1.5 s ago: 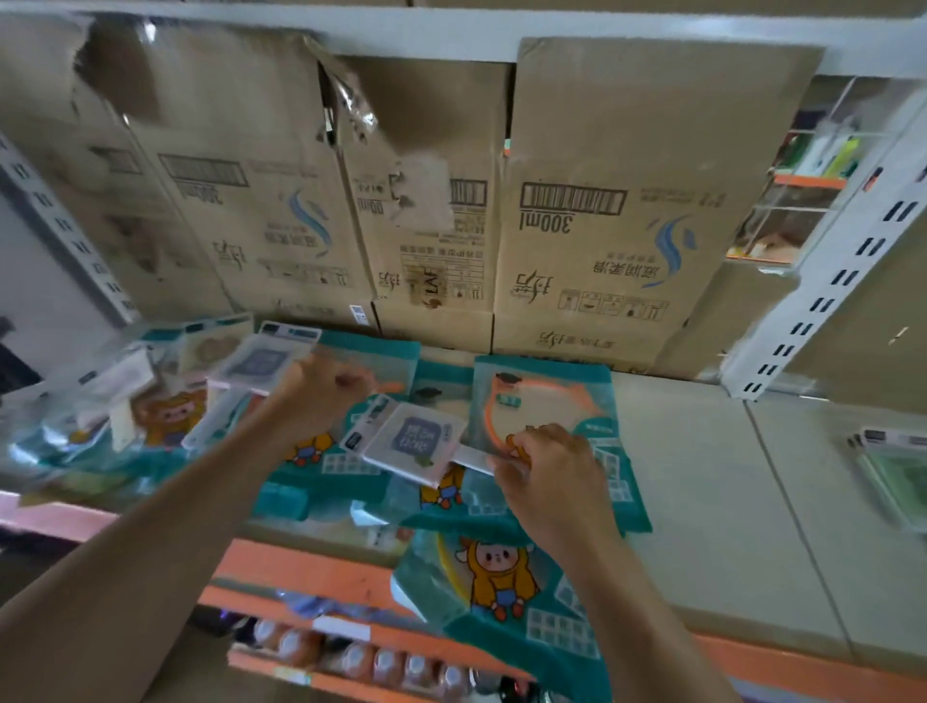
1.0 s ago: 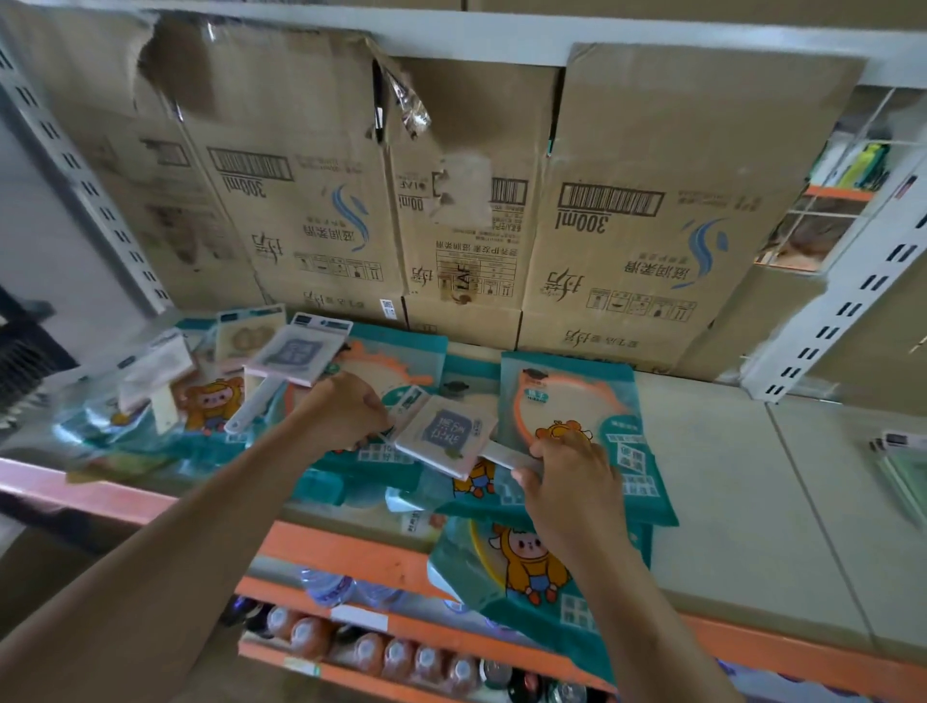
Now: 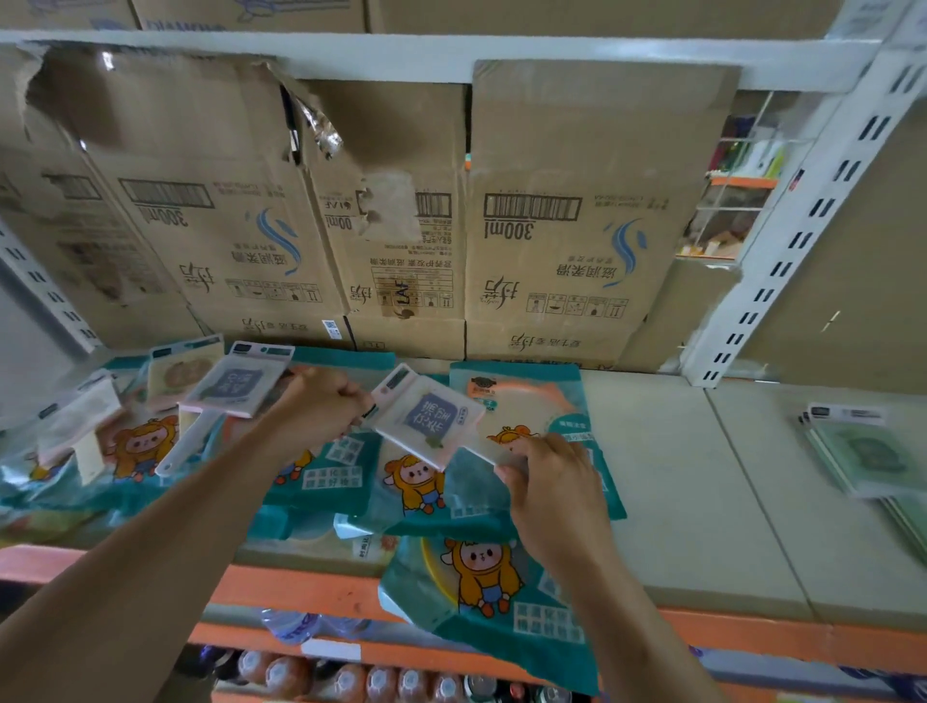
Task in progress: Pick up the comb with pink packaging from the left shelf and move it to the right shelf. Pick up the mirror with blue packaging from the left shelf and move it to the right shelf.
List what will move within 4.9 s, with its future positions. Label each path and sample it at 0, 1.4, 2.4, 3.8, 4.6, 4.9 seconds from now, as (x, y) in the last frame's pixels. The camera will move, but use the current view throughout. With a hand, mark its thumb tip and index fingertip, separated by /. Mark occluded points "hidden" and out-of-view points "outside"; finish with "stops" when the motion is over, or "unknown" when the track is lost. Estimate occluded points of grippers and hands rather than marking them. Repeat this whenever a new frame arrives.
comb in pink packaging with blue label: (435, 420) (789, 451) (881, 461) stops
orange-rimmed mirror in blue packaging: (533, 425) (533, 425) (533, 425) (533, 425) (519, 439) (523, 441)
left hand: (368, 397)/(368, 413) (725, 393)/(721, 404) (831, 398)/(823, 400) (558, 347)/(555, 348) (457, 368)/(455, 369) (472, 359)/(466, 373)
right hand: (500, 454)/(509, 454) (868, 533)/(870, 546) (925, 556)/outside (693, 438)/(705, 408) (613, 474)/(615, 477) (608, 495)/(604, 506)

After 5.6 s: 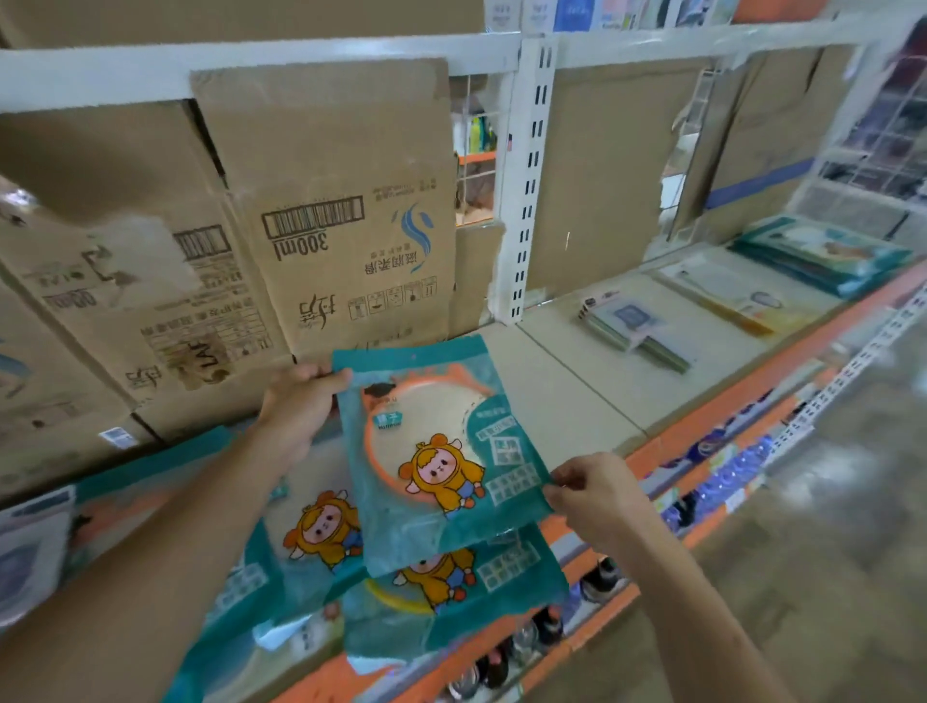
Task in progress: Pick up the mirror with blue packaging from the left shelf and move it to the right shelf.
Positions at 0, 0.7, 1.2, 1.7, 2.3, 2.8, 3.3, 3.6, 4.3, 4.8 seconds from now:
orange-rimmed mirror in blue packaging: (439, 449) (755, 494) (897, 471) outside outside outside (869, 257) (831, 248) (809, 254) (809, 254)
left hand: (350, 371)/(352, 374) (688, 373)/(691, 379) (831, 351)/(830, 358) (875, 303)/(874, 308) (880, 252)/(873, 259) (869, 236)/(878, 235) (790, 224)/(793, 224) (755, 225)/(760, 220) (739, 226)/(741, 229) (735, 226)/(739, 228)
right hand: (547, 486)/(556, 505) (890, 632)/(901, 646) outside outside outside outside outside (916, 241)/(914, 240) (890, 238)/(878, 241) (887, 239)/(873, 247)

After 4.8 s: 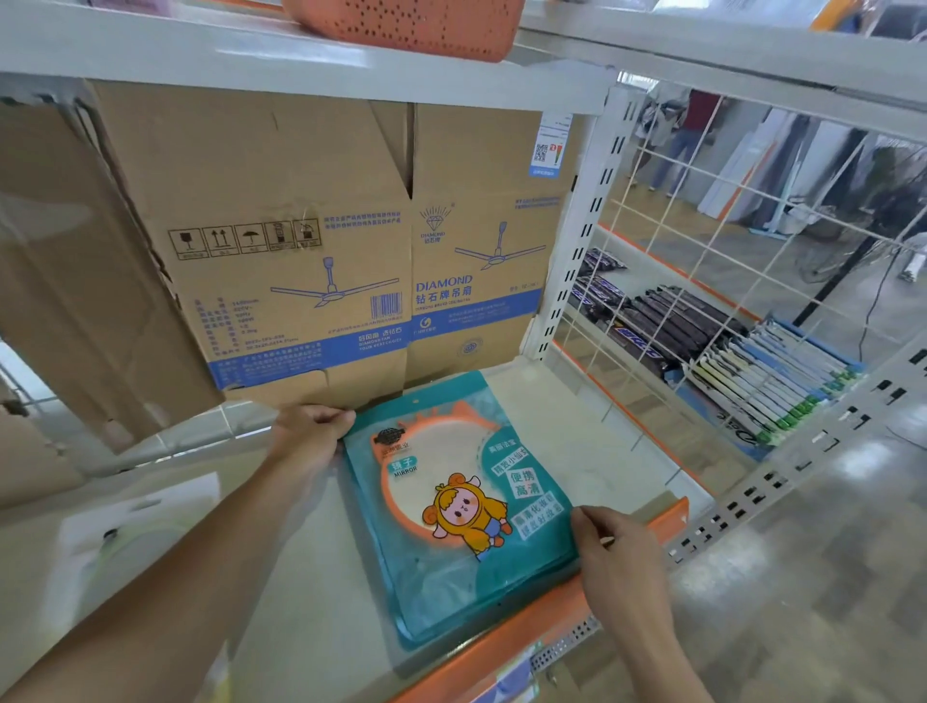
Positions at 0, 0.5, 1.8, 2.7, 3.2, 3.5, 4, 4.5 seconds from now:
orange-rimmed mirror in blue packaging: (458, 497) (436, 499) stops
left hand: (356, 413)/(357, 420) (330, 422)/(340, 422) unknown
right hand: (578, 507)/(561, 511) (561, 476)/(561, 455) outside unknown

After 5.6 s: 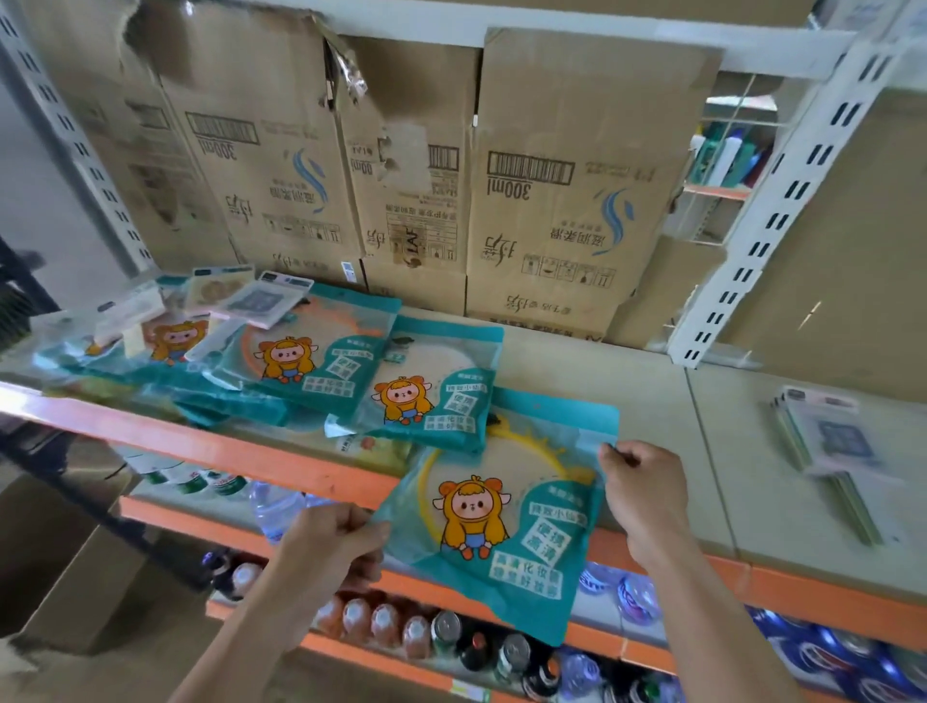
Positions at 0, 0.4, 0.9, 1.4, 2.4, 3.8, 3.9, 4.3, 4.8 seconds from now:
yellow-rimmed mirror in blue packaging: (500, 507) (556, 522) (632, 520) (793, 537) outside outside outside outside outside
left hand: (384, 529)/(376, 550) (442, 545)/(427, 565) (503, 540)/(492, 558) (636, 536)/(631, 549) outside outside outside outside outside
right hand: (602, 441)/(597, 455) (668, 460)/(661, 480) (764, 479)/(754, 506) outside outside outside outside outside outside

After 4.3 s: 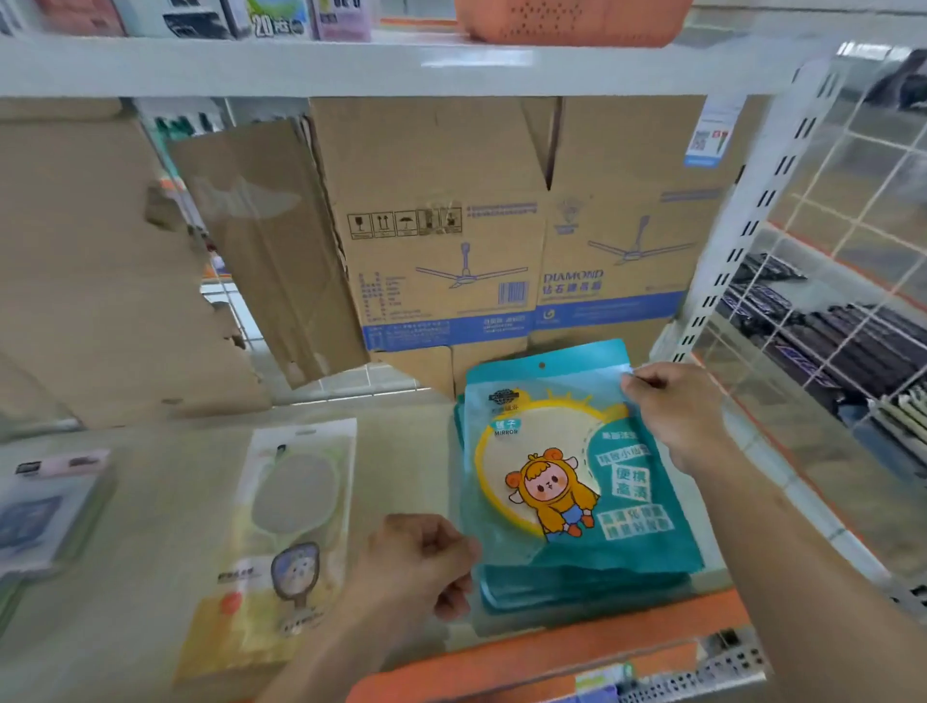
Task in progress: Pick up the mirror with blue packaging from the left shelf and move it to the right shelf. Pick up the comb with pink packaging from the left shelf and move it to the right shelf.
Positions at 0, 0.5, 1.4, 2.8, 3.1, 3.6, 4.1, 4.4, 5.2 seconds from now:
yellow-rimmed mirror in blue packaging: (572, 464) (569, 479) (539, 466) stops
left hand: (474, 547)/(466, 568) (506, 580)/(484, 610) (380, 522)/(388, 534) outside outside unknown
right hand: (622, 375)/(618, 383) (603, 389)/(602, 397) (521, 389)/(523, 364) outside outside outside outside outside outside

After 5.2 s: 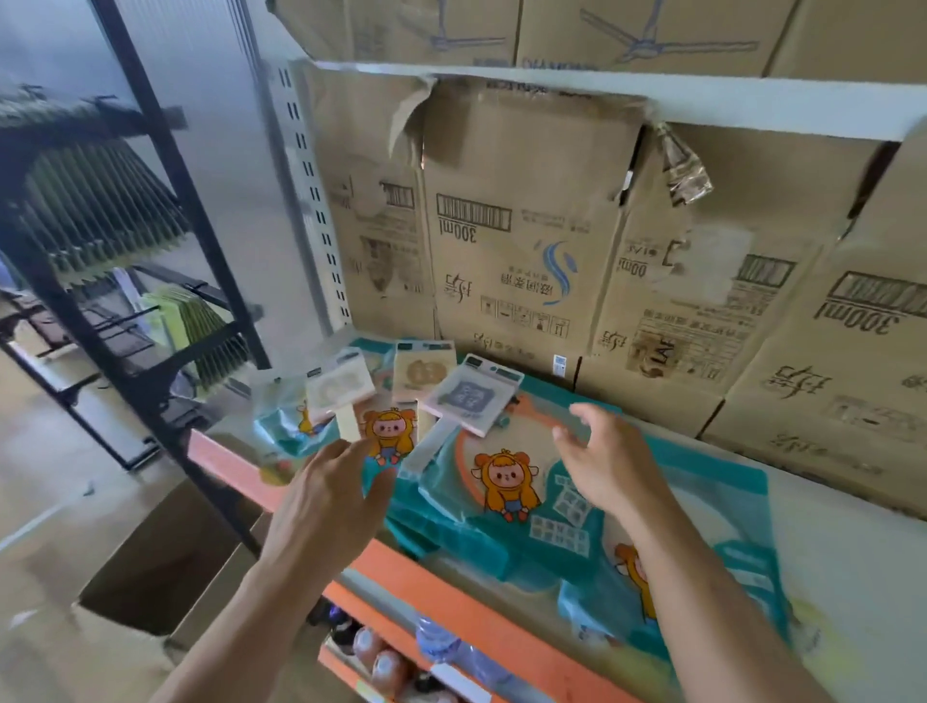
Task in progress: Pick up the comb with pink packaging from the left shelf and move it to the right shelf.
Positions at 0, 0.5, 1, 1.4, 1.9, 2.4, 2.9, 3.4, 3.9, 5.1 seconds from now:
comb in pink packaging with blue label: (468, 399) (468, 399) (474, 397) (534, 407) (687, 480) outside outside outside outside outside
left hand: (393, 461)/(377, 432) (425, 452)/(406, 477) (409, 449)/(408, 469) (439, 443)/(440, 467) (549, 484)/(540, 518) (761, 636)/(753, 685) outside outside outside outside
right hand: (556, 417)/(571, 394) (524, 375)/(539, 365) (527, 374)/(523, 383) (604, 393)/(594, 404) (797, 499)/(782, 507) outside outside unknown

